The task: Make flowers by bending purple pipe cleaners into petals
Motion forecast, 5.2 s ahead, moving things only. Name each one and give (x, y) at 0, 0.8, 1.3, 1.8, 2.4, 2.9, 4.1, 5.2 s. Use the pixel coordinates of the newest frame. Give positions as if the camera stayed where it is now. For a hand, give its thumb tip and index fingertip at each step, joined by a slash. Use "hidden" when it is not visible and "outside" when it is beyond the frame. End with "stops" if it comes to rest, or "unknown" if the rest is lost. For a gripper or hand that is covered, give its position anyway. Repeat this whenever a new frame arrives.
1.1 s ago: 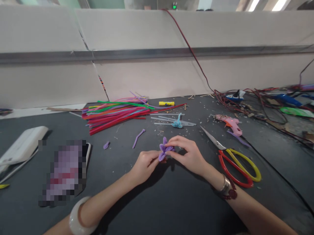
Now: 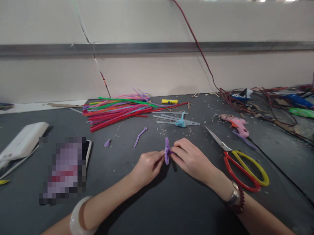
purple pipe cleaner flower: (168, 151) (166, 149) (164, 148) (169, 153) (169, 153) (168, 153) (169, 156) (171, 161)
left hand: (164, 159)/(169, 158) (164, 158)/(167, 159) (163, 155)/(166, 159) (166, 160)/(171, 164) (168, 160)/(172, 165) (167, 159)/(171, 166) (168, 160)/(170, 167) (173, 166)/(174, 173)
right hand: (173, 154)/(171, 155) (173, 155)/(167, 154) (172, 157)/(166, 149) (177, 155)/(172, 150) (172, 150)/(174, 154) (172, 149)/(175, 155) (176, 146)/(171, 142) (171, 154)/(175, 157)

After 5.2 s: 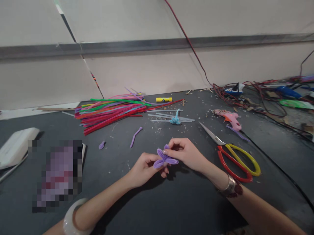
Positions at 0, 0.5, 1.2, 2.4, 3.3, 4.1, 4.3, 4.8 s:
purple pipe cleaner flower: (165, 159) (168, 168) (173, 178) (157, 144) (161, 147) (161, 154) (160, 157) (156, 167)
left hand: (167, 163)/(168, 171) (171, 173)/(171, 181) (173, 183)/(170, 191) (158, 150)/(157, 153) (160, 152)/(161, 161) (155, 159)/(152, 165) (152, 155)/(159, 152) (156, 158)/(159, 159)
right hand: (164, 152)/(169, 154) (163, 160)/(161, 161) (164, 176)/(160, 174) (167, 152)/(159, 145) (161, 152)/(157, 155) (160, 158)/(161, 163) (162, 159)/(160, 164) (158, 172)/(157, 174)

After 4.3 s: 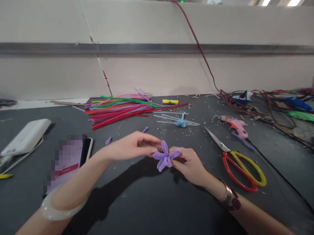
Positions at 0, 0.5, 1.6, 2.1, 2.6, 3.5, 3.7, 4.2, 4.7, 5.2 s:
purple pipe cleaner flower: (166, 157) (162, 166) (171, 149) (174, 147) (175, 153) (174, 153) (174, 153) (174, 154) (172, 153) (178, 137)
left hand: (159, 154)/(166, 152) (163, 157)/(165, 158) (165, 161)/(169, 153) (168, 163)/(179, 157) (160, 153)/(177, 161) (169, 166)/(176, 164) (168, 169)/(176, 167) (169, 151)/(168, 149) (166, 156)/(168, 142) (143, 134)/(143, 134)
right hand: (168, 159)/(166, 164) (163, 172)/(162, 174) (171, 154)/(169, 157) (174, 153)/(172, 156) (174, 155)/(173, 161) (175, 156)/(175, 163) (176, 156)/(177, 163) (174, 156)/(175, 163) (172, 157)/(172, 162) (175, 140)/(172, 141)

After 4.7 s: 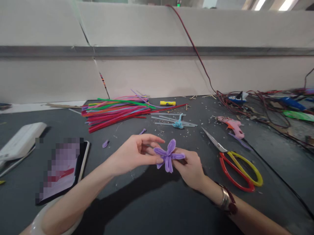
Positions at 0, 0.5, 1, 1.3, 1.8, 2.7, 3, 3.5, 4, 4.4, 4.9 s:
purple pipe cleaner flower: (169, 155) (175, 139) (172, 141) (169, 143) (169, 143) (168, 145) (167, 146) (172, 140) stops
short purple pipe cleaner stem: (142, 132) (142, 135) (166, 151) (168, 152) (166, 152) (165, 153) (164, 155) (161, 154) (145, 162) (145, 163) (154, 163)
left hand: (163, 159)/(165, 145) (140, 136)/(140, 137) (164, 149)/(166, 153) (166, 149)/(166, 152) (163, 149)/(164, 152) (166, 152)/(164, 154) (163, 152)/(162, 156) (162, 153)/(165, 151) (140, 159)/(150, 162) (139, 161)/(148, 168) (152, 162)/(151, 164)
right hand: (169, 159)/(169, 165) (172, 142)/(169, 143) (170, 145)/(168, 145) (168, 147)/(166, 147) (169, 147)/(166, 148) (168, 149)/(166, 149) (167, 150)/(165, 150) (170, 145)/(170, 147) stops

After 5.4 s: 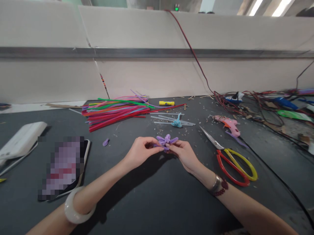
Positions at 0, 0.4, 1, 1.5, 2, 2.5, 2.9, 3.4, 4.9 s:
short purple pipe cleaner stem: (158, 146) (156, 147) (155, 146) hidden hidden hidden (165, 162) (168, 159) (172, 157)
left hand: (163, 148)/(161, 149) (163, 150)/(160, 151) (162, 147)/(160, 148) (165, 146)/(166, 148) (168, 151)/(172, 149) (165, 150)/(171, 152) (167, 149)/(172, 149) (169, 153)/(171, 154) (168, 150)/(171, 151)

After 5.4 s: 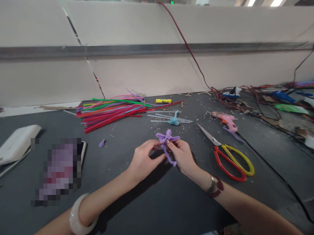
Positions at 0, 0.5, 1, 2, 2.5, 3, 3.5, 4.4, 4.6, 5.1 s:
purple pipe cleaner flower: (167, 137) (165, 140) (167, 138) (167, 139) (171, 134) (174, 130) (175, 130) (177, 129) stops
short purple pipe cleaner stem: (168, 155) (162, 150) (160, 151) (156, 154) (163, 148) (166, 144) (168, 144) (167, 139) (166, 138) (167, 142)
left hand: (165, 154)/(164, 145) (162, 148)/(164, 150) (163, 151)/(166, 148) (160, 153)/(164, 151) (165, 149)/(168, 152) (164, 150)/(166, 150) (167, 155)/(167, 148) (160, 147)/(160, 145) (158, 146)/(158, 143) (162, 153)/(163, 149)
right hand: (166, 141)/(164, 143) (165, 143)/(161, 145) (167, 141)/(164, 144) (166, 142)/(163, 143) (170, 138)/(168, 142) (173, 133)/(173, 139) (173, 133)/(173, 137) (175, 131)/(174, 134) stops

